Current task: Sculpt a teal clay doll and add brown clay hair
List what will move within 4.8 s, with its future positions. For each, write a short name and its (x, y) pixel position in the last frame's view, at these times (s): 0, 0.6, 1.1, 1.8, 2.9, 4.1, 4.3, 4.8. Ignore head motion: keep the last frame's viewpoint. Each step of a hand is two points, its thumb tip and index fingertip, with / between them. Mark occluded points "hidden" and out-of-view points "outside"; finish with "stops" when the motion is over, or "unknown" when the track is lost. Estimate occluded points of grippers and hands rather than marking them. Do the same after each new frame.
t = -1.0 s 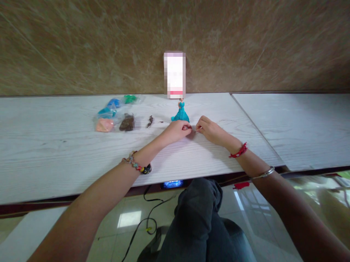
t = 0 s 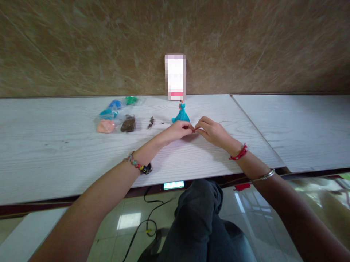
small brown clay bit: (194, 131) (195, 129) (187, 127) hidden hidden hidden hidden hidden
left hand: (194, 132)/(195, 134) (196, 129)/(195, 132) (186, 127)/(187, 128) (157, 125)/(157, 126) unknown
right hand: (197, 130)/(195, 131) (197, 129)/(196, 130) (202, 124)/(200, 127) (201, 135)/(197, 136) (199, 133)/(196, 133) (180, 116)/(179, 113) (181, 116)/(180, 107) (182, 116)/(182, 104)

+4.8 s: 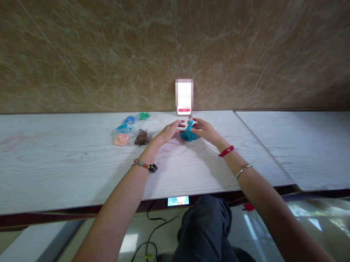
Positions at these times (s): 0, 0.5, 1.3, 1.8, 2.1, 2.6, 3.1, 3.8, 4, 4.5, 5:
thin sculpting tool: (204, 148) (205, 147) (206, 146) (207, 140) (209, 138) (207, 140) (200, 119) (196, 119) stops
small brown clay strand: hidden hidden (176, 125) (177, 125) (180, 122) (183, 120) (190, 117) stops
left hand: (179, 121)/(186, 122) (181, 124)/(187, 120) (176, 126)/(175, 128) (177, 125)/(177, 129) (181, 123)/(183, 124) (184, 123)/(186, 122) (189, 120)/(192, 116) stops
right hand: (190, 131)/(190, 120) (191, 132)/(191, 120) (208, 146)/(205, 147) (204, 142)/(202, 145) (206, 141)/(205, 142) (204, 142)/(203, 145) (195, 120)/(198, 118) (193, 119)/(195, 119) (193, 119)/(194, 119) stops

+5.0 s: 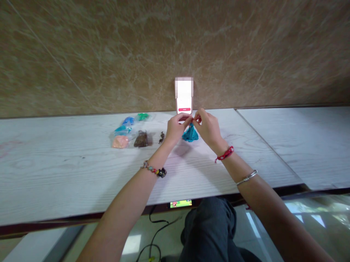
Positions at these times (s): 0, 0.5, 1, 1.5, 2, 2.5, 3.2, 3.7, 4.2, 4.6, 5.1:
thin sculpting tool: (196, 120) (196, 121) (197, 121) (198, 120) (198, 120) (206, 117) (199, 118) (199, 119) (198, 118) (198, 118) (202, 121)
right hand: (195, 120)/(193, 120) (194, 120)/(194, 121) (195, 120)/(194, 123) (196, 120)/(195, 122) (196, 118)/(195, 121) (202, 115)/(201, 118) (195, 118)/(194, 118) (196, 117)/(194, 119) (196, 118)/(193, 120) (195, 118)/(193, 119) (200, 120)/(197, 121)

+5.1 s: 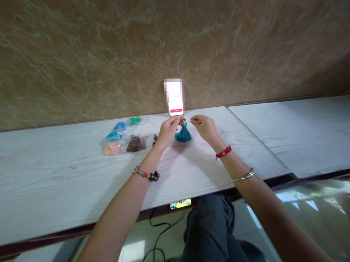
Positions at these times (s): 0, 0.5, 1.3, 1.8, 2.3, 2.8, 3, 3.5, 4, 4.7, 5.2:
thin sculpting tool: (193, 122) (199, 126) (202, 121) (199, 119) (185, 132) (184, 134) (184, 135) (188, 131) (183, 134) (185, 129) (189, 129)
small brown clay bit: hidden hidden hidden (169, 135) (177, 136) (179, 137) (180, 137) (175, 136) (179, 135) (180, 131) hidden
left hand: (180, 118)/(184, 117) (170, 122)/(173, 124) (165, 141)/(166, 142) (167, 137)/(170, 138) (177, 133)/(177, 134) (180, 135)/(178, 131) (181, 135)/(178, 130) (176, 134)/(175, 130) (178, 135)/(179, 128) (179, 131)/(180, 126) (162, 138)/(166, 138)
right hand: (191, 120)/(189, 122) (197, 126)/(195, 128) (200, 118)/(198, 121) (197, 117)/(194, 119) (183, 135)/(180, 131) (182, 137)/(179, 136) (182, 137)/(180, 137) (185, 132)/(185, 134) (182, 135)/(181, 137) (184, 129)/(182, 130) (184, 129)/(187, 132)

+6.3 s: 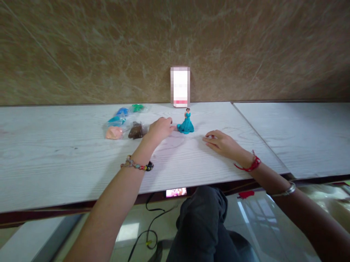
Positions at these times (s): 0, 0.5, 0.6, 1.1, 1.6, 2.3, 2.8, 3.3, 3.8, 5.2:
left hand: (175, 127)/(171, 125) (175, 127)/(171, 126) (175, 127)/(170, 129) (202, 137)/(201, 140) (202, 139)/(202, 141) (202, 138)/(202, 139) (174, 133)/(173, 136) (163, 129)/(160, 128) (166, 126)/(164, 125) (196, 139)/(196, 138)
right hand: (206, 143)/(200, 141) (207, 139)/(203, 139) (206, 138)/(204, 139) (205, 138)/(202, 138) (205, 138)/(203, 139) (206, 137)/(202, 138) (205, 139)/(202, 141) (206, 141)/(201, 139) (206, 143)/(201, 142) (205, 135)/(204, 138)

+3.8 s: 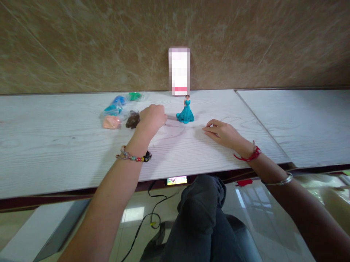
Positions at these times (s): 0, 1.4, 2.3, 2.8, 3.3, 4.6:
left hand: (165, 116)/(163, 115) (196, 129)/(197, 128) (200, 125)/(201, 128) (186, 118)/(188, 121) (165, 120)/(164, 120) (189, 129)/(182, 135)
right hand: (206, 133)/(202, 132) (205, 125)/(204, 127) (203, 127)/(201, 123) (205, 126)/(203, 127) (204, 130)/(202, 131) (205, 133)/(200, 132)

